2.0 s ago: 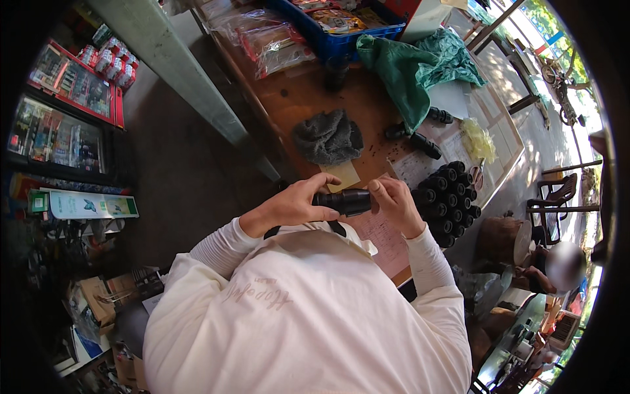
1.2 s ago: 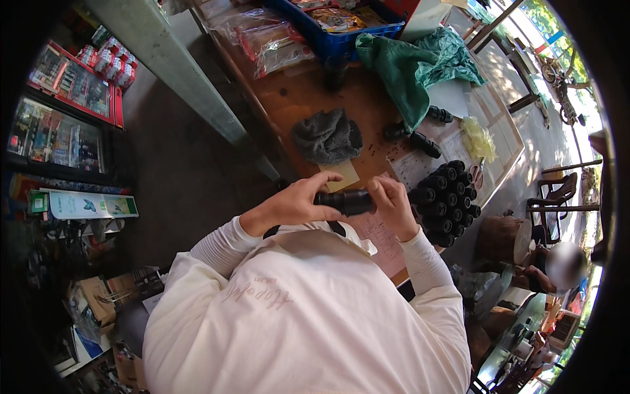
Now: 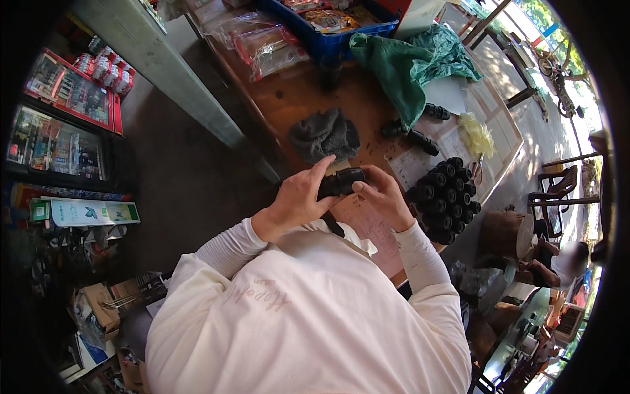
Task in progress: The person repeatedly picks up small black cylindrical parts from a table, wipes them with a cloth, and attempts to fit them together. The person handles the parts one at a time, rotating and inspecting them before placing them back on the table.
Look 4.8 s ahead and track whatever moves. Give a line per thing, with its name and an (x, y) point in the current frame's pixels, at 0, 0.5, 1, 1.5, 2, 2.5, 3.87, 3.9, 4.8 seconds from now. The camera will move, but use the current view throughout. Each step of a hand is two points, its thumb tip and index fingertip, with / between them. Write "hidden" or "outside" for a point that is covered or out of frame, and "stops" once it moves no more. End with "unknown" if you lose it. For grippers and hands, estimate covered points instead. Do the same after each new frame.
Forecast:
black cylindrical pipe fitting: (337, 184) (334, 180) (326, 164) (328, 171) (325, 178) (408, 150) (444, 154) stops
black cylindrical pipe fitting: (423, 142) (423, 142) (423, 142) (423, 142) (423, 142) (423, 142) (382, 150) (383, 147) (303, 170)
left hand: (335, 199)/(331, 157) (337, 189)/(334, 161) (316, 156)/(320, 151) (321, 168)/(316, 155) (325, 180)/(321, 157) (327, 168)/(319, 141) (381, 155)/(390, 138) (380, 154)/(389, 134) (299, 180)/(295, 159)
right hand: (353, 187)/(352, 170) (347, 167)/(347, 164) (334, 187)/(347, 162) (358, 174)/(353, 166) (344, 196)/(346, 176) (412, 161)/(426, 144) (440, 146)/(450, 137) (440, 140)/(451, 131) (325, 162)/(322, 139)

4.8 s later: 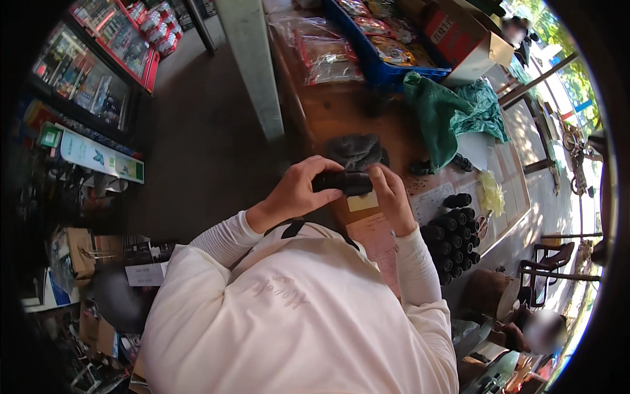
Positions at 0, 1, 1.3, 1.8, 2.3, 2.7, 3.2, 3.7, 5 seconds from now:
black cylindrical pipe fitting: (341, 182) (252, 157) (247, 151) (253, 140) (276, 148) (300, 158) (306, 159) (295, 165) (304, 169)
black screw cap: (358, 182) (265, 150) (261, 144) (267, 132) (290, 140) (318, 156) (323, 157) (322, 156) (323, 164)
left hand: (337, 190)/(338, 170) (248, 169)/(243, 145) (237, 161)/(231, 140) (245, 148)/(240, 129) (273, 163)/(270, 138) (294, 163)/(298, 142) (299, 165)/(303, 144) (297, 151)/(309, 155) (300, 172)/(306, 163)
right hand: (363, 181)/(364, 160) (267, 133)/(263, 135) (258, 131)/(257, 138) (265, 128)/(260, 127) (300, 136)/(290, 128) (323, 144)/(315, 151) (326, 143)/(316, 154) (337, 155)/(324, 143) (326, 176)/(318, 153)

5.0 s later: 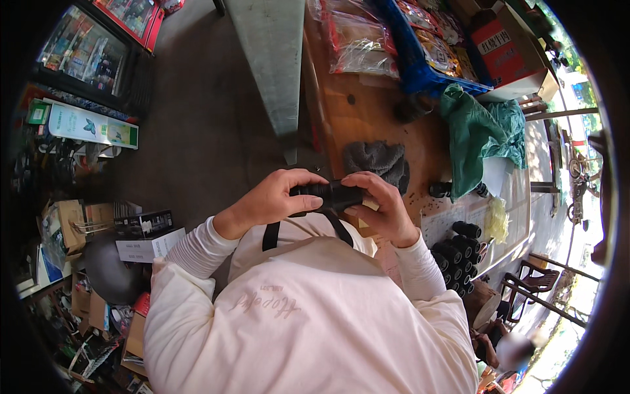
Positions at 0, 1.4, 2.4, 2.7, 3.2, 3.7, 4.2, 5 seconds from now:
black cylindrical pipe fitting: (324, 196) (337, 194) (335, 200) (334, 200) (332, 198) (332, 199) (328, 195) (348, 179)
black screw cap: (348, 194) (362, 195) (357, 199) (355, 201) (355, 198) (354, 198) (351, 192) (326, 176)
left hand: (321, 203)/(327, 188) (333, 206)/(345, 178) (332, 205)/(339, 169) (331, 210)/(339, 172) (333, 204)/(338, 172) (333, 202)/(340, 170) (333, 192)/(340, 171) (331, 200)/(331, 145)
right hand: (349, 208)/(345, 181) (369, 203)/(375, 187) (371, 199)/(374, 182) (368, 202)/(368, 188) (359, 208)/(363, 182) (360, 193)/(362, 181) (364, 201)/(365, 175) (375, 182)/(371, 170)

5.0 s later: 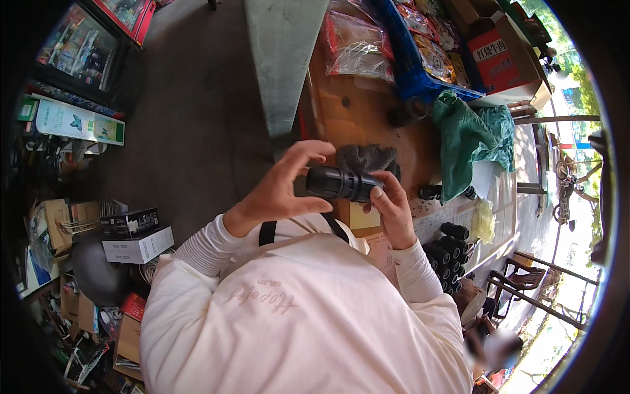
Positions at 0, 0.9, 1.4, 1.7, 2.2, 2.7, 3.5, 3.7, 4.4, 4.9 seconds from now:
black cylindrical pipe fitting: (345, 184) (335, 189) (334, 186) (330, 184) (330, 183) (329, 181) (330, 185) (329, 183) (311, 199) (308, 203)
black screw cap: (369, 188) (355, 189) (355, 185) (352, 183) (352, 181) (351, 179) (352, 180) (351, 181) (354, 186) (346, 191)
left hand: (329, 207)/(331, 152) (334, 201)/(332, 175) (332, 198)/(329, 173) (328, 194)/(327, 170) (328, 195)/(329, 169) (322, 193)/(327, 168) (328, 201)/(328, 177) (324, 195)/(332, 168) (315, 190)/(330, 179) (312, 191)/(334, 183)
right hand: (371, 189)/(367, 176) (362, 187)/(361, 169) (358, 184)/(358, 163) (358, 178)/(351, 165) (355, 176)/(351, 158) (359, 178)/(352, 156) (356, 186)/(348, 157) (357, 173)/(347, 165) (371, 194)/(355, 163) (358, 197)/(340, 172)

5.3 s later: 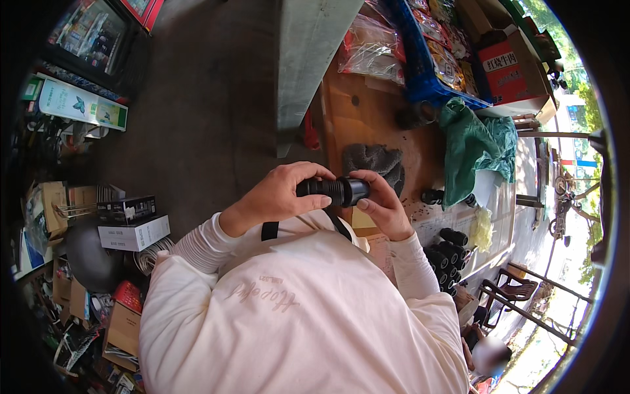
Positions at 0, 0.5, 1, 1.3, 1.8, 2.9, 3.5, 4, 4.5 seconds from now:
black cylindrical pipe fitting: (327, 191) (333, 197) (334, 199) (334, 203) (336, 203) (338, 202) (339, 208) (337, 209) (346, 214)
black screw cap: (357, 191) (356, 197) (359, 197) (361, 200) (363, 202) (363, 199) (360, 207) (352, 208) (351, 214)
left hand: (326, 203)/(330, 180) (329, 206)/(334, 183) (330, 199)/(338, 190) (333, 196)/(343, 194) (337, 202)/(345, 194) (340, 200)/(338, 188) (339, 205)/(337, 190) (333, 205)/(332, 191) (334, 211)/(335, 195)
right hand: (357, 203)/(352, 171) (356, 209)/(355, 178) (364, 210)/(363, 180) (368, 212)/(365, 183) (368, 207)/(371, 186) (372, 195)/(368, 187) (373, 200)/(368, 193) (361, 210)/(361, 195) (359, 210)/(362, 195)

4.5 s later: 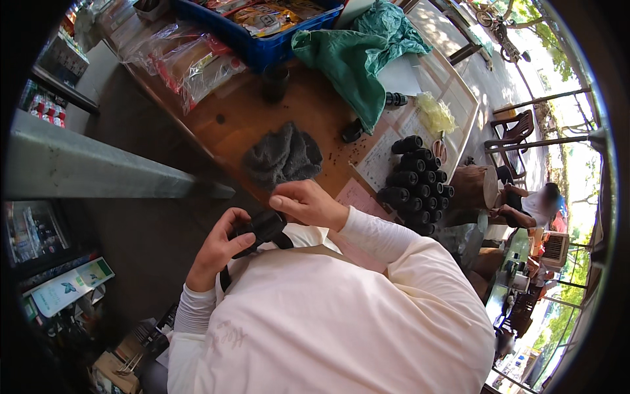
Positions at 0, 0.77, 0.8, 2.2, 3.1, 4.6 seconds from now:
black cylindrical pipe fitting: (254, 234) (395, 156) (399, 157) hidden (368, 168) (368, 168)
black cylindrical pipe fitting: (352, 131) (352, 131) (352, 131) (319, 143) (246, 185) (242, 184)
left hand: (252, 234)/(248, 219) (259, 190)/(253, 157) (258, 188)/(254, 159) (277, 192)/(263, 158) (251, 199)/(236, 175) (246, 201)/(232, 176)
right hand: (271, 217)/(269, 199) (396, 165)/(398, 146) (398, 164)/(401, 147) (328, 147)/(331, 118) (274, 161)/(268, 134) (264, 160)/(257, 147)

